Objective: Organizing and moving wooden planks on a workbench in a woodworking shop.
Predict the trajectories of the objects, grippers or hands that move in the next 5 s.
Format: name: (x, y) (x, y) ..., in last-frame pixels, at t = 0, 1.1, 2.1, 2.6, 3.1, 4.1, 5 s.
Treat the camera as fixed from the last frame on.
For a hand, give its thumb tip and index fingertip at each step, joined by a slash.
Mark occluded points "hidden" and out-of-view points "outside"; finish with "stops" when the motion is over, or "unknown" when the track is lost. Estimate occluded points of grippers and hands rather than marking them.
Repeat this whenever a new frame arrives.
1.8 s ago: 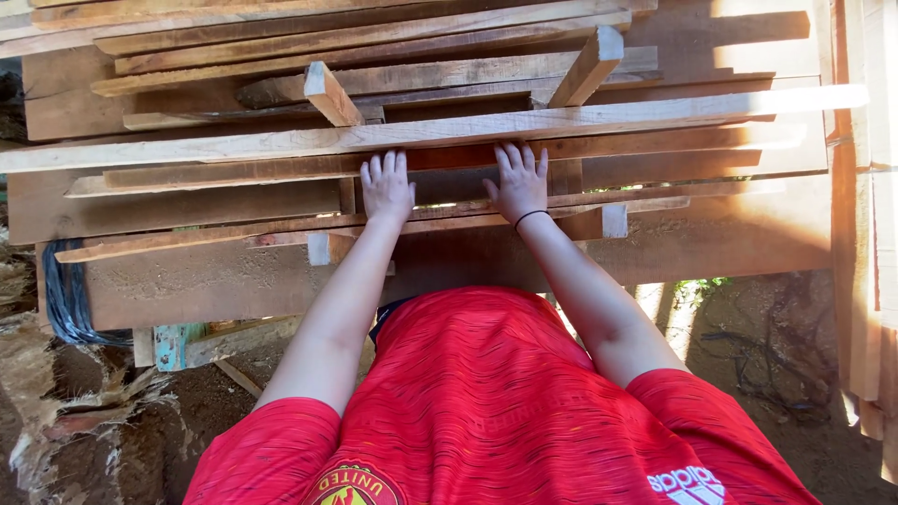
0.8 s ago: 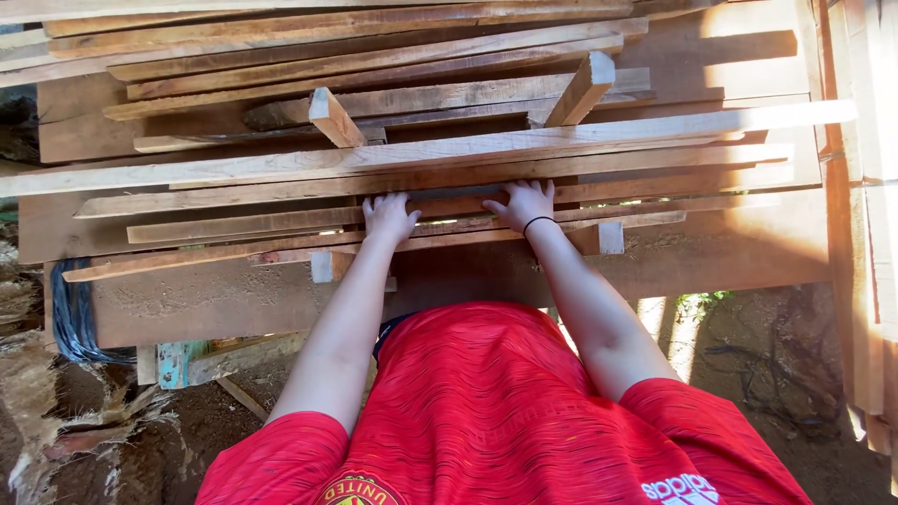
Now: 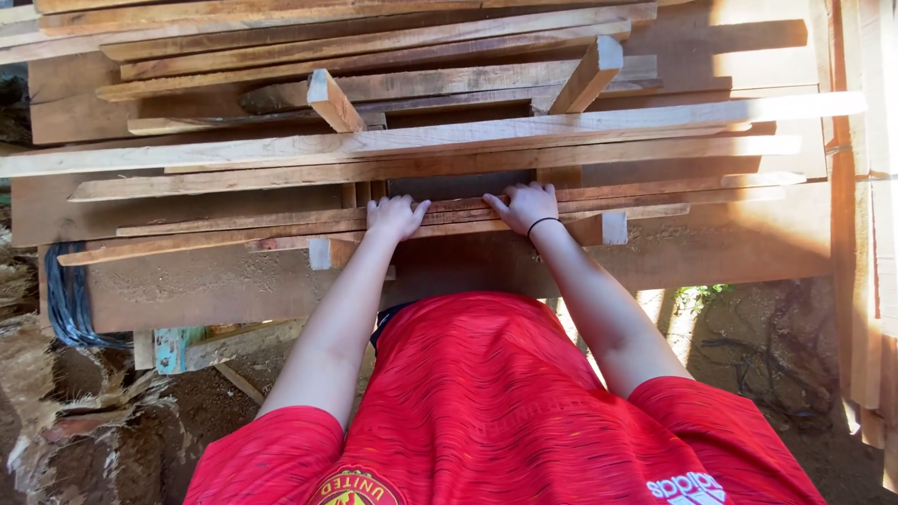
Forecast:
thin slat with pointed end: (435, 166) (435, 166) (429, 170) (436, 188) (438, 200) stops
left hand: (425, 203)/(411, 207) (422, 205)/(410, 206) (434, 211)/(409, 186) (425, 197)/(407, 179) (423, 190)/(407, 201) (426, 199)/(415, 190) (421, 192)/(409, 186)
right hand: (488, 195)/(505, 199) (489, 198)/(502, 196) (475, 199)/(499, 167) (482, 186)/(504, 180) (485, 188)/(500, 197) (480, 185)/(492, 182) (485, 191)/(496, 173)

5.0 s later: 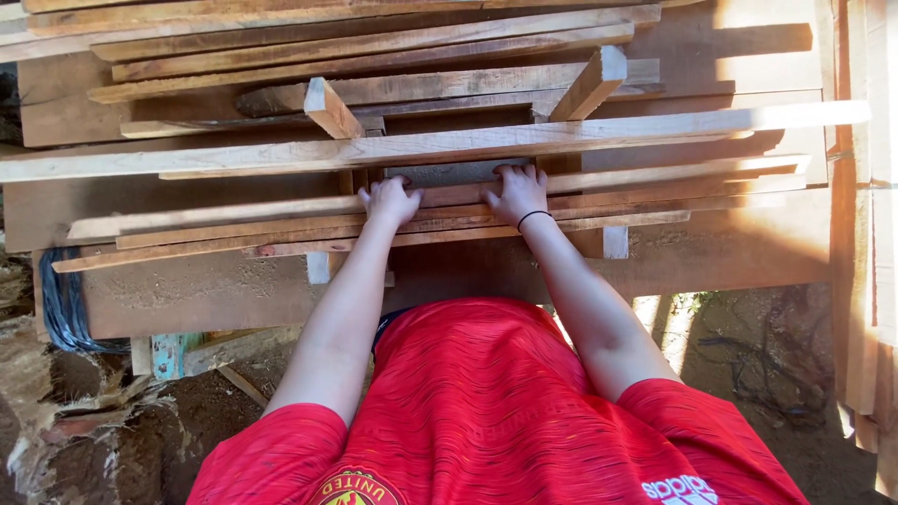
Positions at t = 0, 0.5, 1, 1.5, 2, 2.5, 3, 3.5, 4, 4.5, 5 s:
long pale wooden plank: (432, 146) (432, 146) (432, 146) (450, 143) (452, 189) (450, 223) (445, 233) (448, 235) (453, 227) (451, 231) (447, 236)
left hand: (420, 191)/(408, 185) (436, 231)/(416, 193) (429, 239)/(410, 189) (437, 163)/(419, 123) (420, 207)/(411, 183) (427, 235)/(425, 219) (426, 244)/(425, 230) (419, 246)/(424, 234) (422, 244)/(426, 219) (422, 244)/(426, 227) (422, 247)/(427, 230)
right hand: (486, 190)/(497, 172) (471, 225)/(493, 187) (488, 239)/(495, 181) (474, 162)/(492, 114) (488, 200)/(497, 173) (499, 232)/(499, 209) (495, 238)/(493, 219) (496, 241)/(498, 227) (493, 239)/(498, 212) (496, 239)/(495, 222) (496, 242)/(493, 224)

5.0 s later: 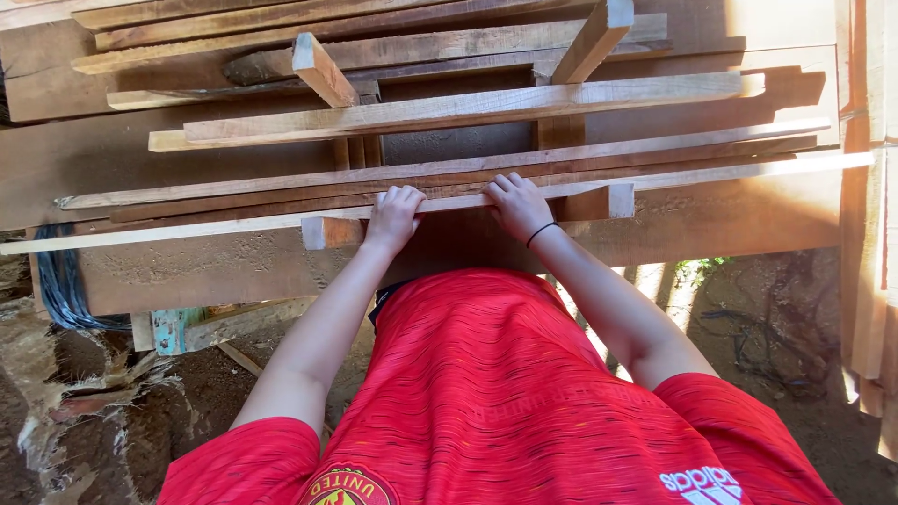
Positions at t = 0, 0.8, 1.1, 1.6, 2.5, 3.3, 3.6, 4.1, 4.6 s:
short thick wooden batten: (463, 108) (463, 108) (463, 108) (463, 108) (463, 108) (463, 163) (463, 178) (468, 187) (465, 194)
left hand: (418, 218)/(423, 200) (414, 209)/(424, 185) (418, 212)/(423, 183) (426, 213)/(432, 195) (424, 148)/(422, 142) (425, 183)/(424, 155) (428, 187)/(424, 173) (434, 203)/(423, 182) (435, 199)/(418, 191)
right hand: (494, 210)/(491, 191) (491, 203)/(489, 174) (491, 209)/(490, 173) (491, 211)/(488, 189) (477, 137)/(484, 119) (485, 178)/(488, 144) (475, 188)/(482, 165) (474, 212)/(484, 176) (463, 191)/(484, 184)

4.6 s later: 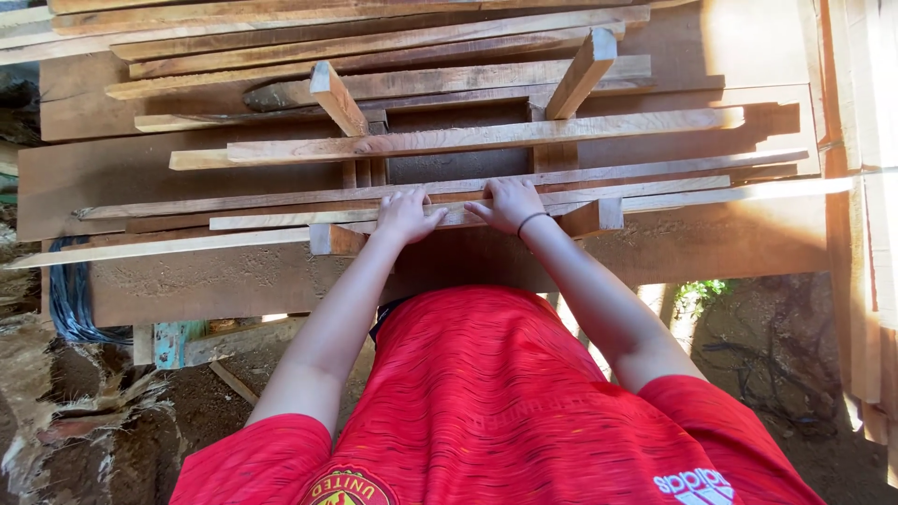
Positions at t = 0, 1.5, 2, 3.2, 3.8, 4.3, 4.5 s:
left hand: (441, 213)/(425, 206) (437, 209)/(432, 194) (431, 212)/(434, 197) (433, 231)/(426, 201) (438, 237)/(429, 205) stops
right hand: (468, 206)/(489, 199) (467, 208)/(474, 188) (471, 209)/(477, 191) (469, 220)/(484, 192) stops

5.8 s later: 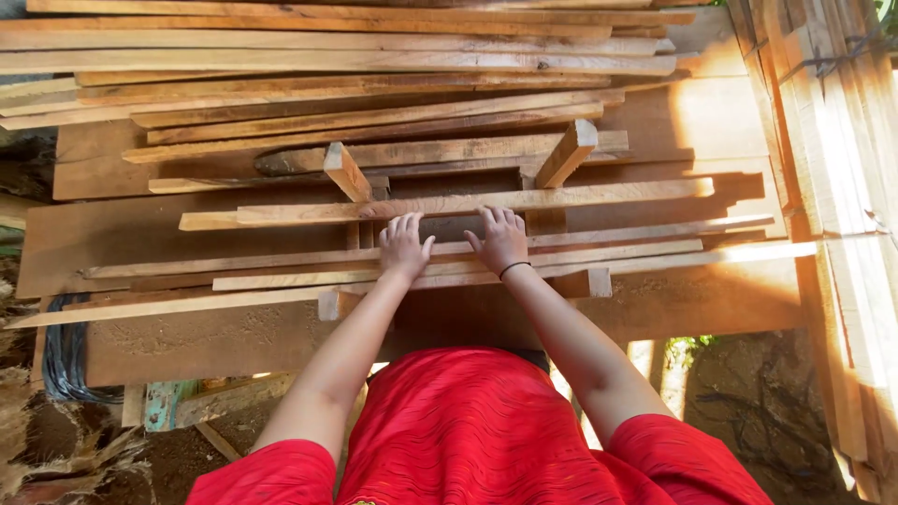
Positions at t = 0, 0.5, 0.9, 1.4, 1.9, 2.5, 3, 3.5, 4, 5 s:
short wooden batten with knot: (464, 203) (463, 208) (448, 229) (451, 274) (463, 267) (461, 261) (461, 270) (461, 260) (463, 248) (457, 248)
left hand: (432, 240)/(422, 216) (418, 227)/(415, 209) (423, 241)/(423, 224) (414, 291)/(413, 274) (411, 281)/(416, 267) (421, 277)/(421, 256) (417, 286)/(421, 268) (422, 277)/(418, 255) (430, 265)/(428, 244) (425, 259)/(420, 244)
right hand: (465, 234)/(480, 211) (477, 223)/(483, 200) (483, 237)/(485, 219) (483, 283)/(479, 264) (483, 274)/(482, 259) (485, 274)/(486, 245) (486, 280)/(484, 261) (483, 269)/(483, 250) (479, 264)/(477, 234) (465, 260)/(466, 241)

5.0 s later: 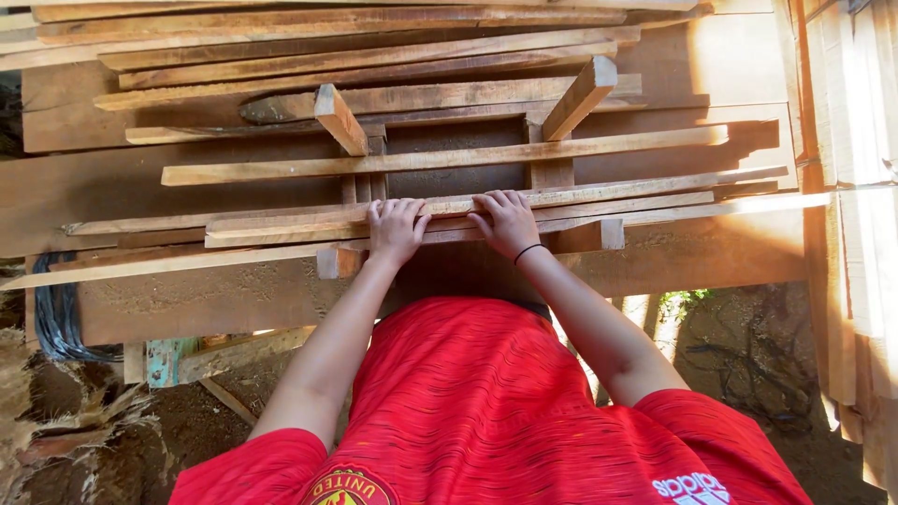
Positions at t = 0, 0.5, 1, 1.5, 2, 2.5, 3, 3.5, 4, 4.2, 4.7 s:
yellowish wooden slat: (445, 159) (445, 159) (445, 159) (443, 152) (443, 159) (442, 191) (438, 194) (436, 189) (438, 194) stops
left hand: (430, 216)/(424, 201) (433, 220)/(422, 203) (426, 185)/(417, 195) (411, 166)/(410, 162) (432, 164)/(413, 160) (420, 176)/(411, 191) (421, 194)/(417, 191) (425, 201)/(417, 186) (423, 197)/(419, 187) (421, 195)/(417, 190) (424, 197)/(420, 199)
right hand: (471, 218)/(473, 197) (465, 224)/(472, 199) (465, 187)/(476, 185) (483, 151)/(492, 144) (467, 161)/(487, 159) (473, 173)/(492, 185) (476, 189)/(481, 183) (472, 199)/(482, 183) (468, 196)/(479, 183) (469, 194)/(482, 186) (474, 195)/(480, 191)

